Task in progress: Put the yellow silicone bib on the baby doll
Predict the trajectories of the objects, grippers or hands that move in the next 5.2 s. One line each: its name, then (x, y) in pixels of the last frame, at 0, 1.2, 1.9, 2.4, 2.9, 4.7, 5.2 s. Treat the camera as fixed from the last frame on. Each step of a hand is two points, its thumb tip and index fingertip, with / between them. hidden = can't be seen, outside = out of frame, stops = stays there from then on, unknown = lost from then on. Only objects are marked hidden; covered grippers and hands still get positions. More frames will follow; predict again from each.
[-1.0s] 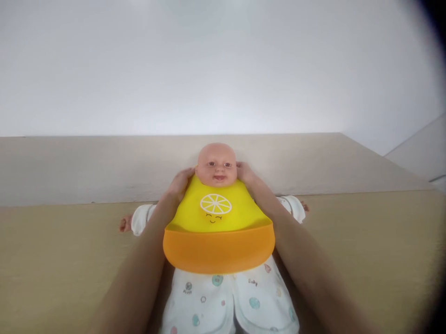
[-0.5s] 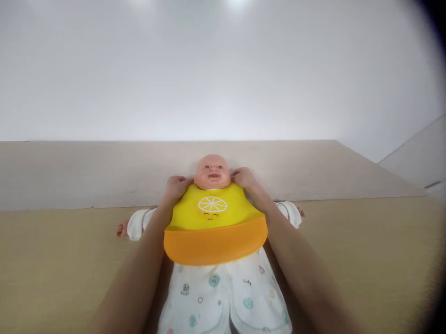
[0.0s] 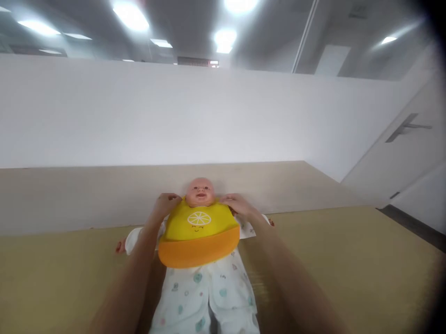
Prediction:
yellow silicone bib with orange pocket: (199, 232) (201, 249) stops
left hand: (182, 199)/(182, 202) outside outside outside outside outside outside

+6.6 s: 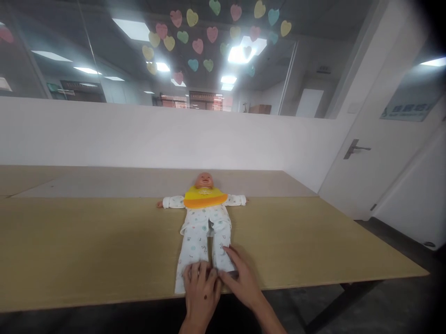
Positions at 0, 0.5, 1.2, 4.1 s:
yellow silicone bib with orange pocket: (205, 198) (205, 198) (205, 198) (209, 237)
baby doll in white patterned pajamas: (207, 215) (207, 215) (207, 215) (210, 271)
left hand: (215, 273)/(216, 272) (215, 271)/(218, 256) (218, 274)/(222, 257) (189, 199)/(199, 202)
right hand: (225, 271)/(224, 249) (224, 267)/(221, 251) (215, 208)/(214, 212) (227, 201)/(214, 205)

